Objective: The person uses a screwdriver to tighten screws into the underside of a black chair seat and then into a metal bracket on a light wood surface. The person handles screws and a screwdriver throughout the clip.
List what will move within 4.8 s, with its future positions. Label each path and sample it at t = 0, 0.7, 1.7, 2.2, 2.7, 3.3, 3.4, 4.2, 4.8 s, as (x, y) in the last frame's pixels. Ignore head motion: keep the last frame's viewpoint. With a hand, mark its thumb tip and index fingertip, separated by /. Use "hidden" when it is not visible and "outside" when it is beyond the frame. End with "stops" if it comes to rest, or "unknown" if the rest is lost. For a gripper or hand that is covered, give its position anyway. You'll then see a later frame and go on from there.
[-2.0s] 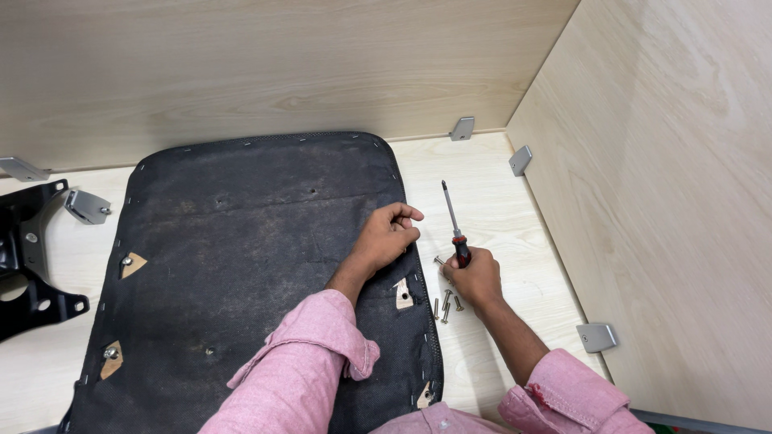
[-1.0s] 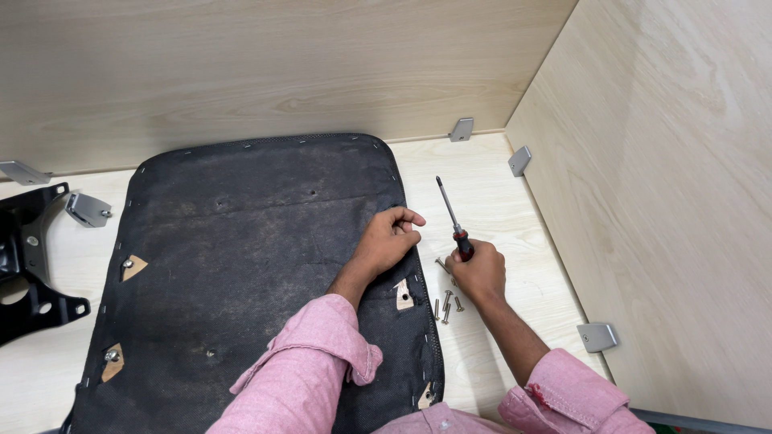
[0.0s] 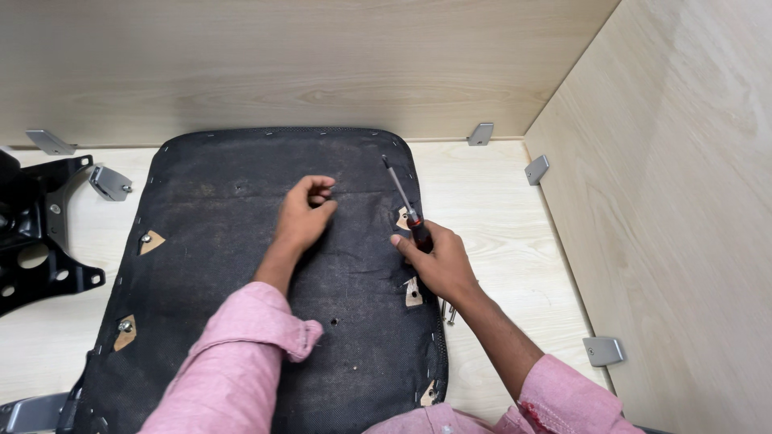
red and black screwdriver: (411, 215) (338, 299) (335, 298) (338, 301) (342, 301) (331, 285) (313, 277) (89, 343) (47, 393)
left hand: (333, 206)/(330, 185) (272, 230)/(255, 205) (269, 241)/(257, 221) (264, 250)/(251, 231) (263, 246)/(253, 249) (242, 245)/(246, 260) (234, 254)/(232, 273) (20, 379)/(20, 361) outside/(66, 429)
right hand: (396, 241)/(409, 253) (368, 308)/(355, 284) (368, 311)/(357, 286) (372, 313)/(362, 289) (374, 313)/(365, 288) (353, 306)/(349, 278) (336, 301)/(335, 270) (104, 361)/(135, 315) (26, 385)/(78, 339)

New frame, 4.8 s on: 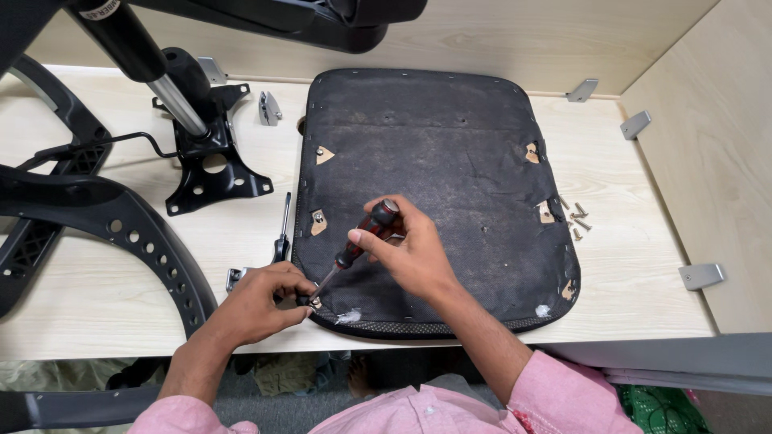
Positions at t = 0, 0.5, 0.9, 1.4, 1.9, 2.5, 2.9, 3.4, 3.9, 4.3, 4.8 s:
red and black screwdriver: (356, 246) (365, 239) (368, 239) (370, 236) (350, 238) (331, 239) (328, 239) (326, 237) (326, 245) (342, 240) (343, 247)
left hand: (307, 314)/(314, 297) (323, 309)/(319, 299) (325, 307)/(324, 299) (325, 309)/(322, 300) (329, 305)/(322, 299) (333, 304)/(323, 294) (332, 307)/(325, 296) (333, 302)/(325, 291) (334, 294)/(325, 287) (336, 295)/(323, 295) (346, 293)/(332, 292)
right hand: (353, 234)/(366, 213) (364, 217)/(381, 207) (368, 215)/(385, 207) (364, 227)/(374, 206) (353, 244)/(338, 186) (333, 234)/(311, 192) (331, 235)/(316, 189) (325, 243)/(309, 203) (330, 247)/(304, 210) (346, 243)/(325, 198) (341, 235)/(319, 198)

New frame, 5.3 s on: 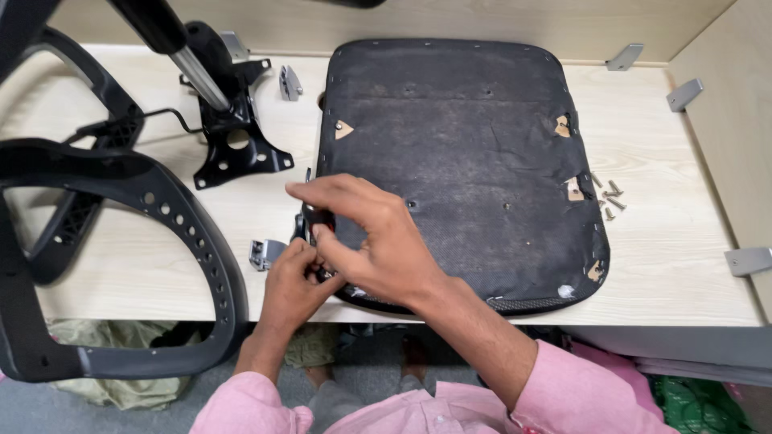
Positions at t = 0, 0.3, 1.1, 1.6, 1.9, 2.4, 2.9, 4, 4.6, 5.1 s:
red and black screwdriver: (317, 225) (314, 224) (313, 215) (301, 217) (288, 227) (296, 236) (296, 253) (290, 242) (289, 249) (301, 241)
left hand: (345, 274)/(323, 265) (345, 267)/(320, 271) (349, 273)/(328, 268) (340, 274)/(322, 269) (336, 271)/(319, 269) (341, 271)/(326, 260) (340, 270)/(322, 243) (341, 273)/(326, 256) (328, 284)/(316, 263) (336, 282)/(323, 276)
right hand: (315, 229)/(290, 187) (311, 223)/(293, 187) (311, 225)/(297, 181) (304, 219)/(284, 182) (283, 230)/(262, 196) (292, 240)/(268, 203) (281, 265)/(260, 232) (280, 252)/(256, 208) (277, 255)/(246, 218) (283, 246)/(271, 216)

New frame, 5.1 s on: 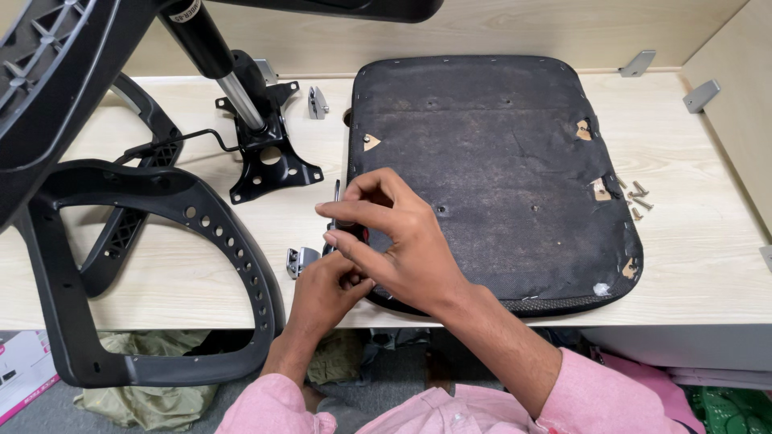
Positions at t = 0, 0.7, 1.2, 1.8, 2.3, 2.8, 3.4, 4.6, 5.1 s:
right hand: (335, 237)/(323, 210) (335, 237)/(326, 205) (343, 231)/(328, 215) (337, 240)/(319, 214) (340, 231)/(324, 204) (342, 241)/(319, 209) (343, 235)/(320, 202) (333, 247)/(332, 183) (333, 258)/(311, 220)

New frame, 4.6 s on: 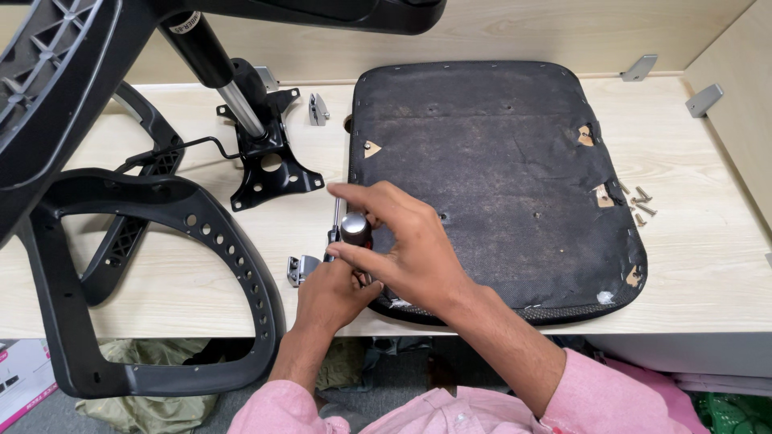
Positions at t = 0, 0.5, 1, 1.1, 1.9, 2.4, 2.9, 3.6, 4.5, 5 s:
red and black screwdriver: (355, 237) (345, 246) (337, 250) (333, 247) (361, 254) (360, 247) (354, 250) (359, 257) (359, 269) (358, 259)
left hand: (378, 288)/(359, 287) (385, 290)/(363, 272) (377, 285)/(364, 260) (372, 284)/(362, 274) (378, 271)/(361, 231) (381, 265)/(374, 232) (378, 281)/(371, 251) (369, 286)/(363, 274) (373, 282)/(367, 262) (375, 276)/(367, 244)
right hand: (335, 254)/(334, 190) (335, 265)/(313, 227) (331, 270)/(301, 229) (336, 268)/(295, 215) (348, 279)/(319, 255) (343, 263)/(314, 237) (342, 268)/(319, 235) (358, 268)/(327, 233) (351, 281)/(321, 247) (346, 268)/(325, 237)

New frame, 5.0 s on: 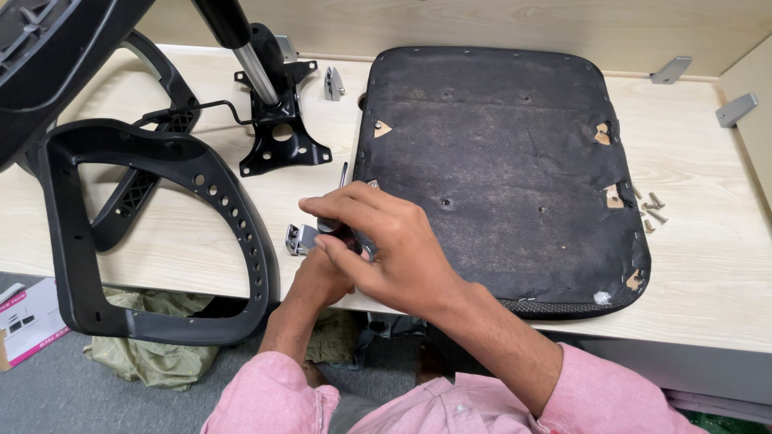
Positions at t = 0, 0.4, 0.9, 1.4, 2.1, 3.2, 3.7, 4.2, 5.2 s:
red and black screwdriver: (341, 235) (343, 235) (356, 227) (358, 228) (355, 217) (342, 235) (346, 232) (345, 234) (344, 251)
left hand: (367, 259)/(362, 226) (374, 263)/(364, 243) (364, 272)/(345, 271) (362, 271)/(353, 267) (362, 266)/(351, 265) (362, 263)/(346, 255) (355, 263)/(341, 265) (352, 256)/(344, 266) (370, 245)/(366, 210)
right hand: (328, 243)/(309, 210) (335, 246)/(313, 214) (358, 243)/(328, 201) (340, 239)/(327, 207) (357, 233)/(337, 184) (329, 242)/(319, 211) (340, 239)/(317, 206) (340, 242)/(313, 212) (321, 268)/(307, 241)

